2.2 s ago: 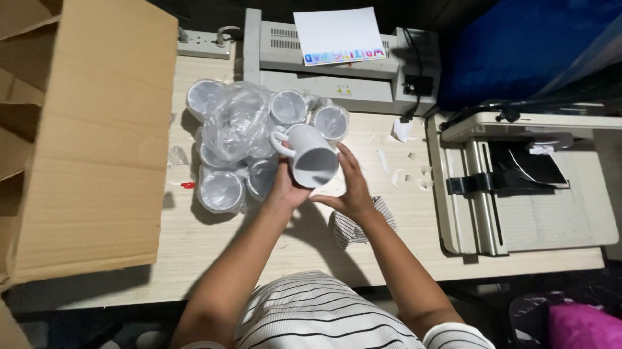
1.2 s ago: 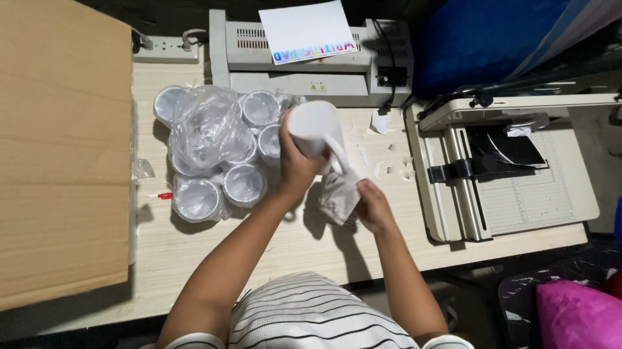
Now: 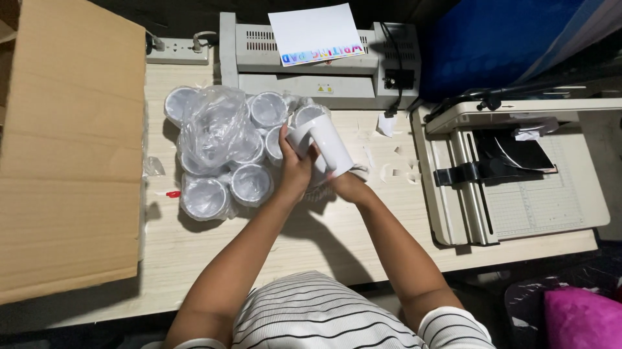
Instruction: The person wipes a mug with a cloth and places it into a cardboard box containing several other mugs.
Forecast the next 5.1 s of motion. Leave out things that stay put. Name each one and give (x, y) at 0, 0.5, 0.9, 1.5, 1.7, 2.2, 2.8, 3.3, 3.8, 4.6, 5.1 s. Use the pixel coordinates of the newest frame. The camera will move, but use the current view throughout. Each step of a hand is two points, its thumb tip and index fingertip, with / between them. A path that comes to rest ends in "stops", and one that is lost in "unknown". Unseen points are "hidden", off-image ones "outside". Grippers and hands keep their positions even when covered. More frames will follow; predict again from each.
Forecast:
white ceramic mug: (322, 147) (330, 148) (316, 158) (308, 154) (302, 149) (296, 147) (309, 155) (316, 154) (324, 152) (330, 155) (313, 140)
striped cloth: (330, 184) (325, 191) (293, 217) (354, 167) (325, 158) (308, 188) (307, 203) (313, 199) (318, 203) (338, 200) (334, 174)
left hand: (318, 145)/(284, 124) (260, 120)/(293, 115) (279, 145)/(290, 113) (287, 134)/(276, 132) (274, 131)/(294, 137) (278, 133)/(296, 145) (294, 139)/(263, 123) (306, 142)/(268, 121) (293, 152)/(273, 113) (307, 171)/(291, 121) (298, 133)/(285, 132)
right hand: (326, 180)/(313, 162) (359, 175)/(324, 145) (374, 150)/(309, 140) (284, 206)/(288, 173) (318, 201)/(304, 170) (347, 161)/(348, 148) (318, 184)/(302, 162) (307, 189)/(308, 162) (349, 172)/(331, 152) (368, 160)/(332, 145) (327, 169)/(328, 154)

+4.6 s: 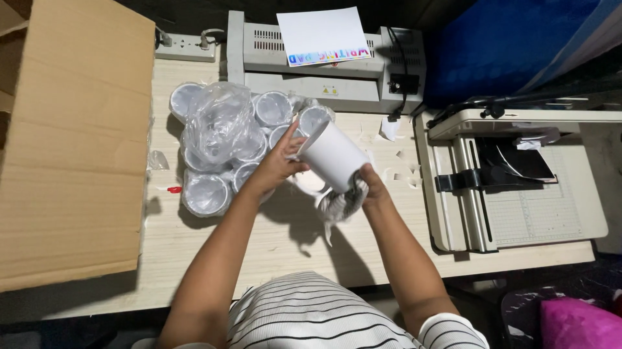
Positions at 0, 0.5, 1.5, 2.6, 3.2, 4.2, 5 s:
white ceramic mug: (333, 156) (317, 140) (304, 138) (316, 158) (343, 170) (312, 143) (314, 150)
striped cloth: (340, 202) (337, 175) (334, 145) (339, 196) (364, 200) (338, 168) (356, 158)
left hand: (311, 171)/(296, 121) (302, 132)/(288, 132) (279, 128)/(306, 128) (318, 163)/(278, 117) (342, 195)/(322, 122) (327, 158)/(291, 125) (330, 170)/(296, 135)
right hand: (372, 163)/(335, 146) (330, 170)/(332, 155) (358, 149)/(353, 121) (349, 137)/(332, 139) (369, 130)/(339, 137) (350, 137)/(337, 132) (368, 123)/(356, 127)

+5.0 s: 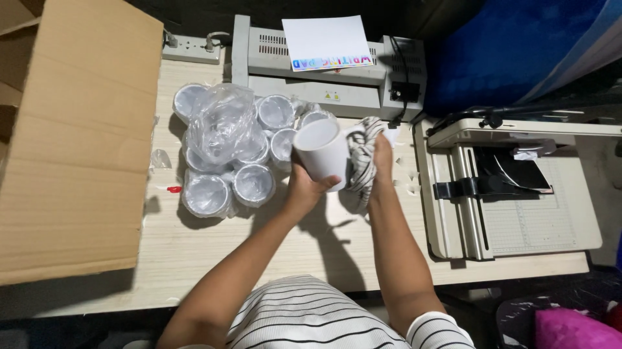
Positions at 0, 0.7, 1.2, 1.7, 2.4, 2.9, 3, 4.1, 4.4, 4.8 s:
white ceramic mug: (322, 153) (315, 147) (320, 159) (315, 153) (316, 153) (332, 160) (339, 162) (325, 165) (313, 137) (304, 137)
striped cloth: (363, 163) (357, 161) (348, 190) (342, 148) (337, 155) (347, 195) (351, 196) (350, 178) (335, 180) (353, 155)
left hand: (338, 174)/(304, 138) (326, 160)/(298, 131) (300, 159)/(315, 142) (320, 156)/(305, 136) (312, 147)/(315, 141) (299, 135)/(303, 136) (299, 141)/(310, 141) (335, 167)/(306, 141) (307, 135)/(311, 129) (272, 125)/(307, 127)
right hand: (375, 129)/(363, 133) (371, 146)/(359, 143) (351, 149)/(341, 143) (344, 155)/(337, 143) (339, 152)/(340, 135) (359, 145)/(336, 140) (366, 144)/(341, 137) (354, 143)/(334, 134) (345, 161)/(331, 158) (356, 156)/(355, 139)

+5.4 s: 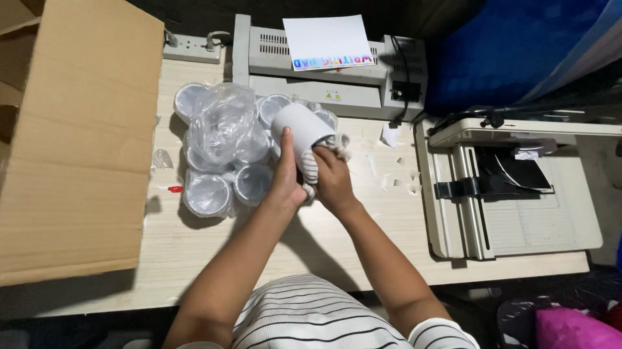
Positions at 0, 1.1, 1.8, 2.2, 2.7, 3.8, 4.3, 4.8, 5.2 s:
white ceramic mug: (302, 134) (321, 149) (321, 143) (290, 120) (299, 135) (319, 147) (316, 155) (331, 159) (340, 157)
striped cloth: (321, 157) (309, 192) (310, 198) (330, 178) (375, 129) (350, 132) (332, 141) (353, 134) (332, 209)
left hand: (282, 131)/(309, 132) (316, 148)/(311, 132) (305, 146)/(319, 141) (265, 119)/(293, 115) (265, 128)/(306, 127) (325, 177)/(292, 123) (319, 190)/(302, 129) (328, 193)/(314, 135) (340, 192)/(320, 131)
right hand: (310, 166)/(314, 150) (310, 180)/(307, 158) (334, 174)/(322, 158) (343, 176)/(333, 147) (399, 122)/(388, 118) (351, 130)/(335, 120) (338, 155)/(327, 117) (354, 120)/(334, 120) (360, 122)/(343, 123)

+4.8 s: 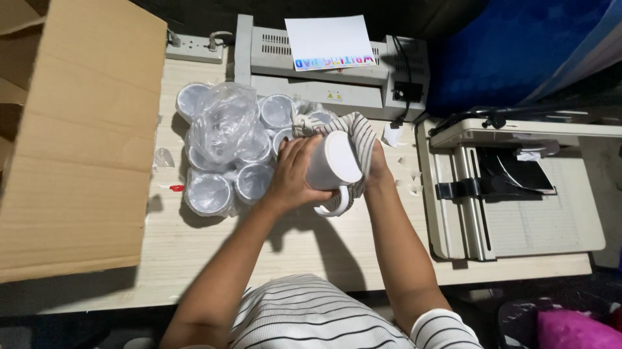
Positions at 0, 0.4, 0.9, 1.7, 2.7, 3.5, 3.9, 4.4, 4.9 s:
white ceramic mug: (333, 162) (342, 160) (333, 153) (315, 170) (319, 167) (340, 171) (320, 173) (309, 187) (323, 139)
striped cloth: (356, 138) (334, 212) (368, 150) (350, 168) (316, 207) (360, 188) (342, 207) (313, 205) (313, 205)
left hand: (330, 196)/(317, 138) (342, 195)/(323, 135) (304, 154)/(310, 154) (290, 154)/(313, 153) (308, 164)/(284, 122) (337, 208)/(320, 147) (311, 189)/(290, 153) (277, 173)/(301, 179) (200, 135)/(191, 121)
right hand: (356, 124)/(337, 123) (362, 126)/(346, 127) (376, 139)/(367, 136) (357, 169)/(354, 149) (323, 199)/(309, 162) (373, 159)/(363, 156) (353, 181)/(351, 172) (329, 193)/(317, 149) (316, 134)/(313, 129)

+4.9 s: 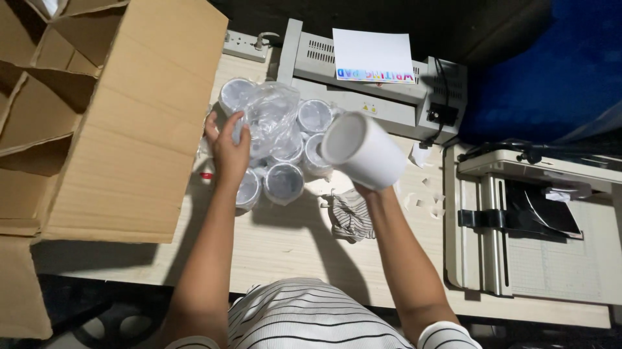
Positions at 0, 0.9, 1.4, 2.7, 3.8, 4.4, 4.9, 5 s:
white ceramic mug: (363, 151) (328, 148) (325, 146) (305, 145) (311, 143) (305, 140) stops
clear plastic bag: (267, 118) (312, 132) (308, 149) (301, 145) (315, 139) (311, 136) stops
left hand: (247, 128)/(242, 113) (301, 170)/(302, 141) (287, 155)/(289, 147) (280, 116)/(288, 115) (321, 162)/(296, 125) (313, 161)/(298, 147) (314, 162)/(298, 153) (312, 162)/(298, 153)
right hand: (359, 146)/(355, 140) (348, 141)/(345, 132) (347, 132)/(346, 128) (304, 134)/(315, 134) (345, 156)/(342, 143) (333, 151)/(333, 149) (318, 119)/(324, 118) (318, 113)/(325, 116)

